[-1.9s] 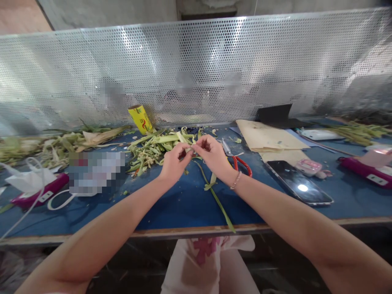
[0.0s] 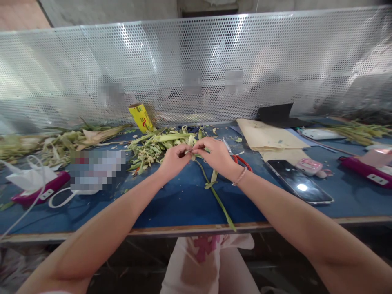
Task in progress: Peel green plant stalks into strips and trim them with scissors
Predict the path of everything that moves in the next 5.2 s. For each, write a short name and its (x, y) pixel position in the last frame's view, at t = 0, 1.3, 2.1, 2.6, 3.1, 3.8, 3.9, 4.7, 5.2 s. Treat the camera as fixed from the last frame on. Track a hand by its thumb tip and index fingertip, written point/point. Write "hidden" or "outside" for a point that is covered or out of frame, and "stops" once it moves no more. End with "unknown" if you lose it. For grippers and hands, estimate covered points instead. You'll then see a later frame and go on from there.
small rolled pale green husk piece: (192, 152) (192, 147) (189, 150) (185, 159) (190, 154) (191, 151) stops
left hand: (191, 154)/(194, 156) (192, 150)/(190, 151) (188, 148)/(185, 149) (194, 154)/(189, 154) (189, 152)/(188, 150) (193, 152)/(192, 145) (193, 152)/(192, 146) stops
right hand: (194, 150)/(194, 153) (195, 145)/(192, 146) (193, 149)/(190, 147) (189, 158)/(184, 157) (193, 151)/(193, 155) (196, 147)/(193, 149) (196, 146)/(192, 147) (200, 147)/(195, 149) (201, 147)/(196, 149)

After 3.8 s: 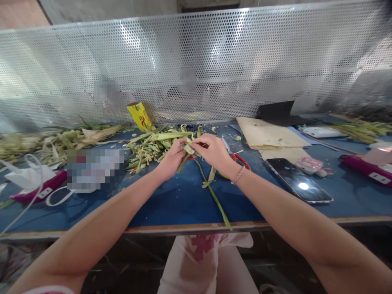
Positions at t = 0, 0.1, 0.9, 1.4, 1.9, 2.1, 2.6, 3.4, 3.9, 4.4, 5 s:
small rolled pale green husk piece: (189, 149) (189, 150) (189, 150) (190, 150) (190, 150) (190, 150) (190, 149) (189, 150) (186, 149) (188, 150) (179, 146)
left hand: (190, 150)/(190, 144) (191, 151)/(189, 145) (191, 150)/(187, 147) (192, 149)/(188, 148) (192, 150)/(188, 148) (192, 151)/(189, 149) (189, 149)/(185, 148) (197, 158)/(195, 148) (201, 159)/(199, 154) (193, 148)/(187, 154) (173, 137)/(183, 139)
right hand: (193, 145)/(191, 148) (193, 145)/(189, 146) (198, 145)/(193, 148) (198, 145)/(193, 148) (198, 146)/(192, 149) (198, 146)/(191, 148) (198, 148)/(189, 143) (195, 143)/(192, 140) (195, 144)/(194, 144) (199, 142)/(203, 149) (195, 144)/(195, 141)

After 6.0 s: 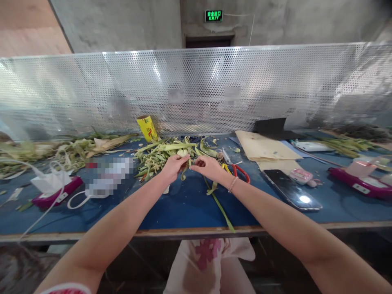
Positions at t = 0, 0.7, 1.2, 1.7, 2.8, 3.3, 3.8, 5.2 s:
small rolled pale green husk piece: (186, 160) (189, 158) (190, 158) (191, 157) (196, 159) (192, 162) stops
left hand: (192, 156)/(184, 163) (192, 154)/(191, 157) (191, 155)/(195, 153) (194, 158)/(196, 158) (199, 162)/(197, 158) (195, 162)/(195, 162) (197, 160)/(195, 157) (195, 164)/(196, 165)
right hand: (190, 168)/(196, 168) (196, 166)/(195, 157) (193, 164)/(194, 159) (195, 163)/(193, 154) (197, 157)/(196, 155) stops

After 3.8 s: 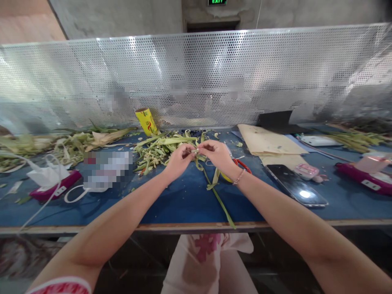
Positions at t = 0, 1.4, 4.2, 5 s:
left hand: (196, 154)/(195, 151) (194, 159)/(196, 159) (186, 147)/(185, 155) (194, 147)/(191, 158)
right hand: (198, 150)/(198, 149) (199, 151)/(197, 151) (161, 135)/(151, 135) (197, 155)/(196, 154)

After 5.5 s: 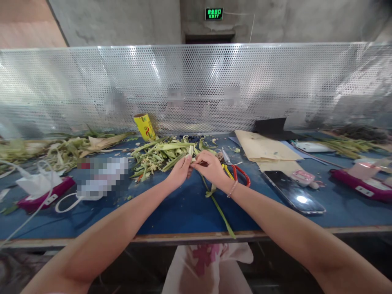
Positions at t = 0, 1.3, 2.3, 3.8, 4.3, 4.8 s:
left hand: (194, 153)/(190, 165) (192, 156)/(185, 167) (198, 167)/(190, 172) (195, 163)/(187, 170) stops
right hand: (193, 164)/(196, 167) (195, 164)/(193, 164) (197, 161)/(195, 163) (200, 160)/(189, 160) (201, 160)/(191, 158) (199, 161)/(196, 161)

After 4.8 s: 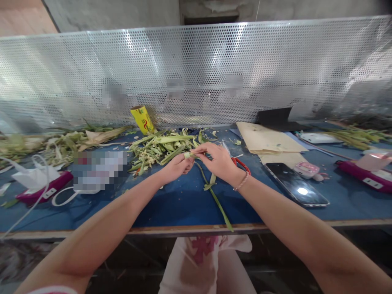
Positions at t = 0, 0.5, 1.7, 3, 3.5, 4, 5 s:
left hand: (195, 157)/(187, 165) (197, 156)/(190, 163) (199, 160)/(198, 167) (197, 154)/(196, 162) (198, 155)/(196, 164) (196, 153)/(195, 164) (197, 155)/(192, 161)

